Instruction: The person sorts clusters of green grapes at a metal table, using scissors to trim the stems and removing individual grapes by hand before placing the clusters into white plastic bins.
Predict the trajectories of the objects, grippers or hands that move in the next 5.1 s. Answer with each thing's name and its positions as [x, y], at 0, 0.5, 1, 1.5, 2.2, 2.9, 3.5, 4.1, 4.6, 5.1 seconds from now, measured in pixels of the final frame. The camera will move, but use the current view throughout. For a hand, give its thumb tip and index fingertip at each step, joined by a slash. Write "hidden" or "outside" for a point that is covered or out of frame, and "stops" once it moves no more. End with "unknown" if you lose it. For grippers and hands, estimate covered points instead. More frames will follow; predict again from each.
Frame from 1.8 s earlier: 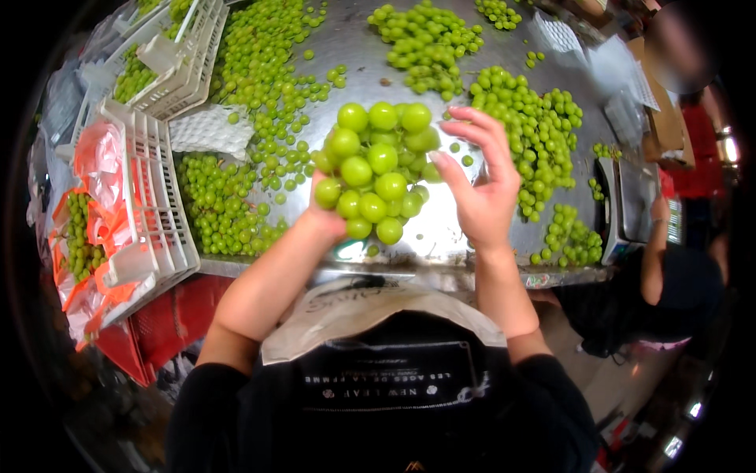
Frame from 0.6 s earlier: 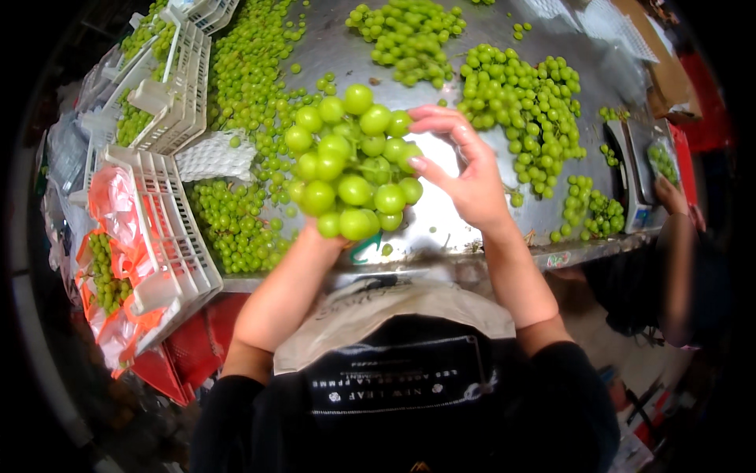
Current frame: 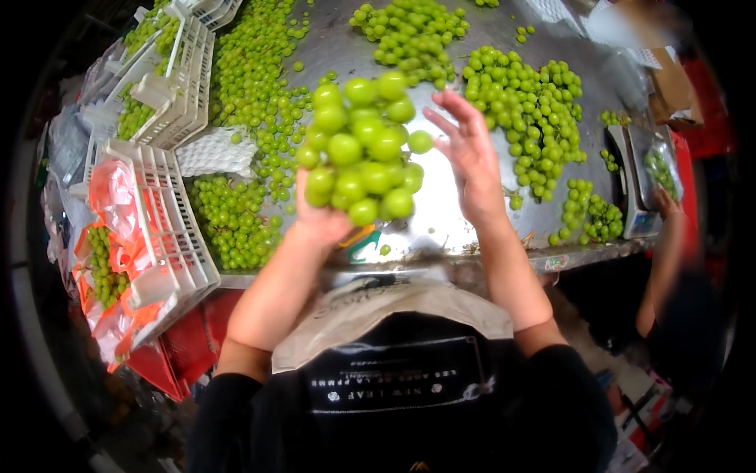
large green grape cluster: [360, 148] [446, 135] [449, 140] [451, 152] [394, 144] [488, 174] [486, 167] [472, 172] [474, 178] [469, 169]
left hand: [316, 129]/[373, 122] [358, 162]/[355, 123] [431, 200]/[431, 153] [448, 193]/[448, 130] [323, 145]/[371, 126] [445, 206]/[438, 124] [450, 199]/[440, 162] [450, 180]/[447, 148] [440, 186]/[450, 155] [416, 156]/[420, 137]
right hand: [445, 139]/[445, 95] [505, 125]/[458, 99] [508, 132]/[457, 107] [499, 135]/[455, 110] [439, 141]/[475, 62] [499, 156]/[468, 123] [505, 152]/[463, 138] [445, 168]/[429, 141] [426, 191]/[423, 157] [417, 195]/[420, 165]

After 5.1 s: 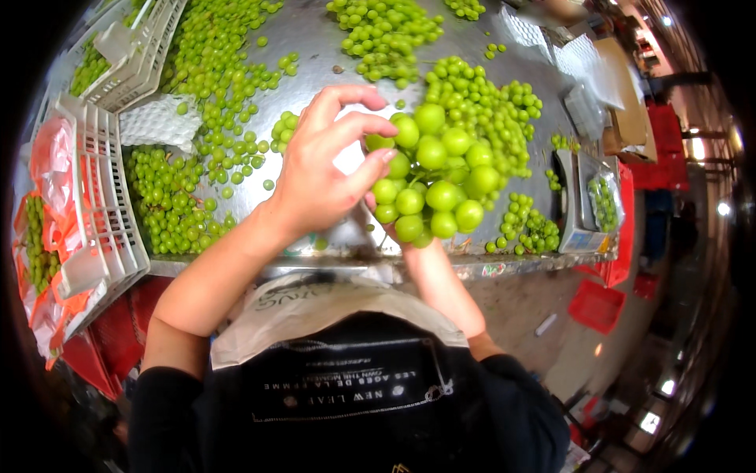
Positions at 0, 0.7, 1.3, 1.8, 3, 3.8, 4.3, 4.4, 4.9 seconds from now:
large green grape cluster: [432, 174] [370, 139] [391, 148] [407, 184] [476, 41] [453, 42] stops
small green grape cluster: [286, 131] [286, 131] [286, 131] [286, 131] [286, 131] [305, 145] [332, 143] [338, 150] [338, 140]
left hand: [381, 153]/[390, 134] [332, 108]/[371, 115] [348, 120]/[372, 104] [364, 170]/[385, 136] [275, 153]/[279, 116] [268, 153]/[266, 128] [297, 134]/[299, 134] [299, 129]/[304, 122] [323, 157]/[313, 68]
right hand: [369, 192]/[374, 161] [455, 150]/[429, 118] [416, 168]/[435, 115] [390, 167]/[381, 153] [502, 41]/[486, 38] [341, 156]/[349, 97] [356, 132]/[339, 116] [371, 131]/[333, 132] [409, 112]/[338, 120]

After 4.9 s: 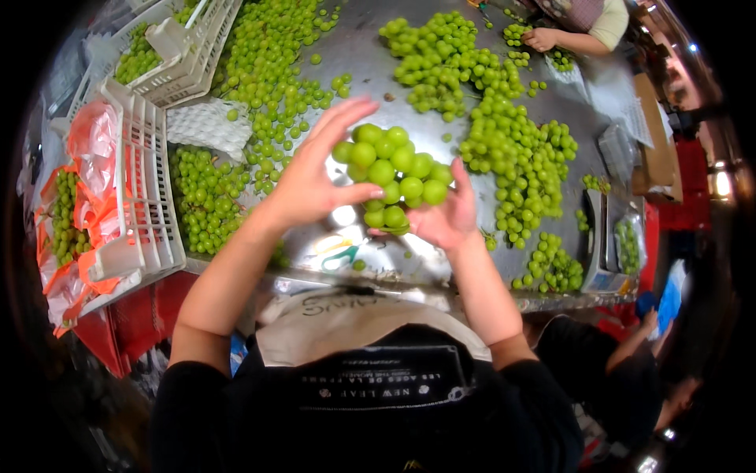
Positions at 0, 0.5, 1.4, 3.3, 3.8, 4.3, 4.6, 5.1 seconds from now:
small green grape cluster: [392, 174] [391, 186] [370, 167] [409, 187] [405, 188] [402, 189] [402, 186] [394, 191]
left hand: [379, 190]/[378, 105] [321, 152]/[324, 134] [345, 151]/[349, 115] [403, 172]/[415, 149] [397, 169]/[401, 153] [391, 165]/[393, 158] [381, 153]/[390, 153] [288, 116]/[296, 89]
right hand: [459, 154]/[391, 152] [466, 169]/[386, 159] [470, 159]/[398, 138] [445, 158]/[412, 144] [437, 157]/[410, 142] [432, 161]/[413, 143] [434, 166]/[419, 144] [423, 177]/[418, 145]

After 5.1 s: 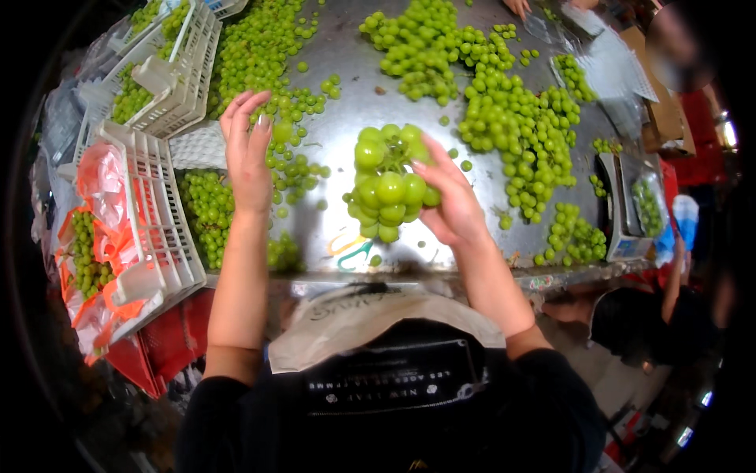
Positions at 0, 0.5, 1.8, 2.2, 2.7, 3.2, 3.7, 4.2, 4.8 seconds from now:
small green grape cluster: [389, 181] [358, 159] [406, 146] [404, 157] [399, 169] [398, 175] [394, 184] [395, 169] [434, 173]
left hand: [272, 126]/[276, 100] [359, 178]/[352, 127] [349, 155]/[375, 172] [379, 162]/[382, 128] [384, 180]/[393, 155] [379, 187]/[382, 163] [303, 137]/[330, 127] [362, 186]/[385, 148] [433, 247]/[451, 174]
right hand: [415, 162]/[408, 131] [419, 163]/[415, 121] [446, 131]/[403, 126] [439, 139]/[412, 128] [434, 147]/[404, 134] [433, 153]/[408, 135] [430, 160]/[404, 142] [468, 174]/[441, 106] [493, 167]/[476, 140]

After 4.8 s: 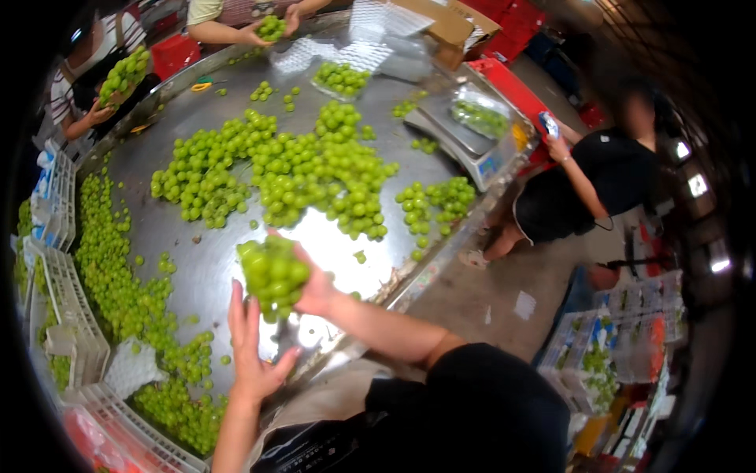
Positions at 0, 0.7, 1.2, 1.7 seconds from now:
small green grape cluster: [274, 276] [391, 139] [366, 118] hidden
left hand: [298, 346]/[254, 295] [222, 352]/[202, 326] [240, 337]/[230, 314] unknown
right hand: [297, 244]/[272, 232] [396, 122]/[412, 119] [423, 109]/[420, 110] [298, 178]/[293, 158]

